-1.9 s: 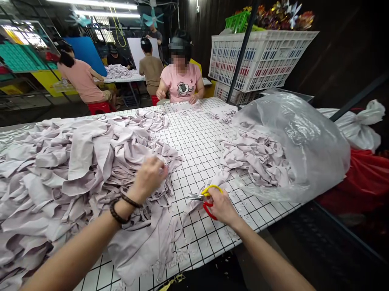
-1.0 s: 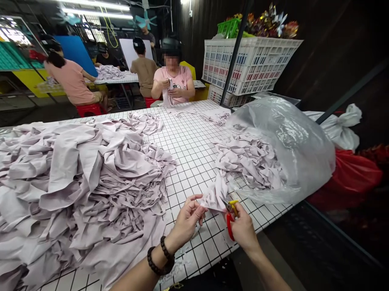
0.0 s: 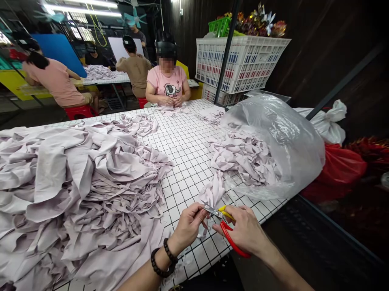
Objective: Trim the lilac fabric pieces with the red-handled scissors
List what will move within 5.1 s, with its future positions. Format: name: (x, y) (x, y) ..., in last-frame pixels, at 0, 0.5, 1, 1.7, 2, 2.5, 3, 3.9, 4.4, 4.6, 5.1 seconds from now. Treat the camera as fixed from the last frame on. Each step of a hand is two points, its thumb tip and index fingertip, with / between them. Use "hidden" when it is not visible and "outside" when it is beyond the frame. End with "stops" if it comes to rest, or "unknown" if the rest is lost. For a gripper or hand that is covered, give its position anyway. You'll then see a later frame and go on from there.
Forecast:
red and yellow handled scissors: (223, 220) (225, 219) (216, 180) (211, 217) (221, 199) (208, 200) (220, 208) (218, 214) (236, 190) (226, 167) (178, 211)
lilac fabric piece: (210, 196) (211, 196) (202, 200) (189, 195) (186, 198) (182, 199) (187, 201) (186, 201) (197, 206) (197, 207) (80, 148)
left hand: (207, 209)/(211, 214) (208, 210)/(210, 217) (188, 213)/(190, 223) (205, 196)/(213, 208) (203, 206)/(207, 208) (191, 203)/(197, 205) (196, 203)/(201, 209) (198, 207)/(203, 214) (195, 208)/(193, 194) (187, 196)/(189, 195) (104, 120)/(84, 124)
right hand: (218, 223)/(226, 222) (219, 221)/(229, 225) (223, 182)/(218, 179) (218, 212)/(219, 216) (214, 207)/(214, 200) (200, 203)/(203, 196) (218, 217)/(227, 213) (214, 219)/(225, 218) (230, 188)/(235, 191) (233, 170)/(231, 168) (184, 209)/(184, 209)

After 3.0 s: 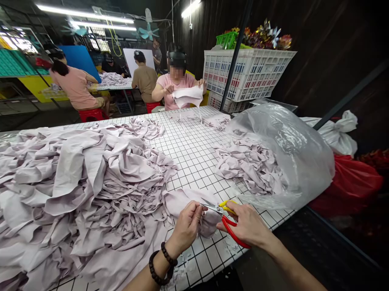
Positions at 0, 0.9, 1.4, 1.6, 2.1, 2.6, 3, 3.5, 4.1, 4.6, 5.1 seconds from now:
red and yellow handled scissors: (225, 214) (223, 220) (241, 197) (231, 174) (183, 214) (210, 194) (231, 181) (239, 183) (242, 193) (243, 215) (216, 205)
lilac fabric piece: (192, 205) (192, 204) (201, 211) (201, 212) (98, 148) hidden hidden hidden hidden hidden hidden
lilac fabric piece: hidden hidden hidden hidden (199, 191) (189, 202) (196, 204) (196, 210) (203, 209) (206, 183) (200, 183)
left hand: (202, 207)/(206, 214) (204, 211)/(208, 219) (200, 213)/(197, 199) (191, 200)/(193, 199) (121, 124)/(102, 127) (200, 226)/(196, 215) (192, 214)/(197, 208) (214, 206)/(215, 201) (194, 203)/(201, 204) (219, 204)/(221, 215) (210, 208)/(210, 217)
right hand: (223, 223)/(232, 219) (219, 225)/(230, 224) (236, 195)/(240, 198) (239, 177)/(236, 175) (189, 213)/(189, 213) (209, 198)/(212, 194) (220, 185)/(225, 189) (228, 187)/(231, 191) (237, 201)/(240, 198) (230, 215)/(230, 220) (214, 209)/(214, 204)

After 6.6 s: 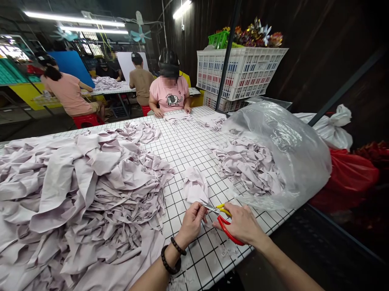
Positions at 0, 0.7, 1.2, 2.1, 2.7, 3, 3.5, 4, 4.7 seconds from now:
red and yellow handled scissors: (221, 216) (221, 216) (220, 217) (234, 189) (231, 201) (222, 203) (219, 217) (218, 217) (231, 210)
lilac fabric piece: (196, 187) (196, 187) (196, 187) (209, 187) (208, 198) (205, 196) (207, 199) (206, 198) (212, 206)
left hand: (205, 206)/(207, 213) (206, 208)/(207, 214) (205, 208)/(208, 214) (204, 200)/(198, 203) (199, 206)/(202, 212) (198, 204)/(200, 209) (201, 207)/(205, 210) (201, 209)/(204, 214) (211, 211)/(205, 204)
right hand: (219, 220)/(227, 217) (217, 219)/(228, 220) (217, 219)/(228, 221) (222, 191)/(232, 192) (222, 201)/(225, 200) (212, 210)/(219, 210) (216, 219)/(226, 219) (213, 219)/(223, 220) (223, 213)/(233, 217)

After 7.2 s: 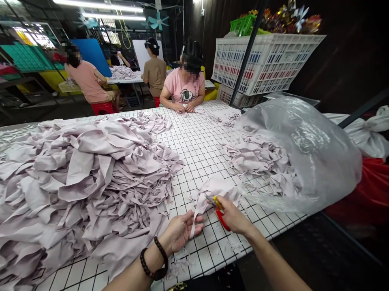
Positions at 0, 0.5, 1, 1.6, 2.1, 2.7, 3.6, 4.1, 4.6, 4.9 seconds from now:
red and yellow handled scissors: (218, 207) (227, 208) (233, 216) (230, 220) (229, 219) (193, 193) (240, 214) (221, 205) (235, 215) (223, 198)
lilac fabric piece: (214, 192) (214, 190) (216, 192) (216, 193) (215, 192) (215, 209) (203, 195) (198, 193) (205, 199) (202, 197)
left hand: (194, 210)/(197, 215) (213, 208)/(213, 213) (211, 202)/(213, 208) (213, 206)/(215, 211) (212, 206)/(213, 213) (216, 229)/(215, 236) (220, 203)/(219, 211) (208, 200)/(211, 204) (205, 192)/(206, 192) (210, 200)/(211, 207)
right hand: (218, 210)/(215, 208) (219, 208)/(221, 205) (229, 221)/(240, 223) (223, 220)/(234, 223) (224, 220)/(235, 226) (199, 192)/(199, 191) (226, 210)/(234, 215) (220, 205)/(217, 202) (224, 217)/(225, 209) (211, 198)/(218, 196)

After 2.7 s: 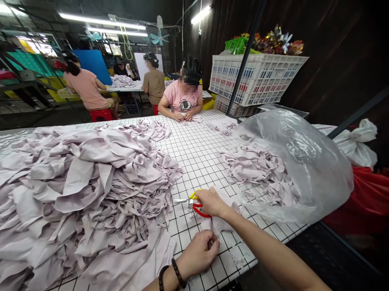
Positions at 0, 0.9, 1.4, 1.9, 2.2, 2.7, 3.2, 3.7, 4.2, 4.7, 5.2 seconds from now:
red and yellow handled scissors: (193, 203) (242, 224) (222, 215) (237, 226) (225, 208) (237, 219) (230, 225) (231, 226) (242, 213) (238, 171) (260, 148)
lilac fabric piece: (216, 220) (204, 205) (199, 203) (206, 209) (203, 207) (206, 209) (203, 208) (204, 208) (208, 210) (142, 148) hidden
left hand: (218, 241)/(217, 250) (221, 213)/(221, 221) (210, 210)/(212, 214) (206, 202)/(207, 202) (212, 211)/(212, 218) (210, 208)/(211, 213) (213, 214)/(215, 217) (214, 216)/(214, 222) (214, 223)/(209, 209) (144, 155)/(138, 150) (183, 172)/(176, 154)
right hand: (199, 202)/(199, 201) (227, 220)/(236, 226) (222, 216)/(219, 212) (226, 228)/(226, 220) (212, 208)/(219, 205) (227, 224)/(238, 227) (226, 229)/(237, 230) (225, 227)/(239, 233) (238, 213)/(244, 217) (241, 171)/(240, 169) (244, 149)/(253, 151)

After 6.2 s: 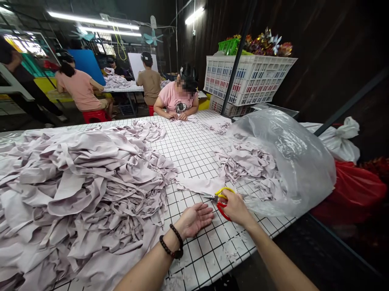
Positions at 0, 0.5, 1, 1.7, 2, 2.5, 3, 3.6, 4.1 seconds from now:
red and yellow handled scissors: (219, 199) (211, 227) (228, 219) (221, 213) (225, 217) (219, 213) (218, 213) (209, 200) (237, 154)
lilac fabric piece: (201, 185) (205, 193) (207, 193) (201, 195) (200, 196) (198, 197) (198, 197) (193, 198) (199, 187)
left hand: (204, 203)/(207, 205) (212, 205)/(214, 212) (213, 205)/(215, 210) (202, 200)/(207, 206) (204, 199)/(207, 205) (206, 203)/(208, 210) (206, 203)/(207, 210) (199, 202)/(200, 208) (171, 197)/(175, 203)
right hand: (222, 203)/(220, 202) (219, 226)/(215, 227) (225, 224)/(226, 220) (212, 210)/(216, 211) (219, 219)/(227, 220) (215, 216)/(222, 216) (214, 216)/(222, 219) (210, 204)/(212, 199) (218, 164)/(226, 162)

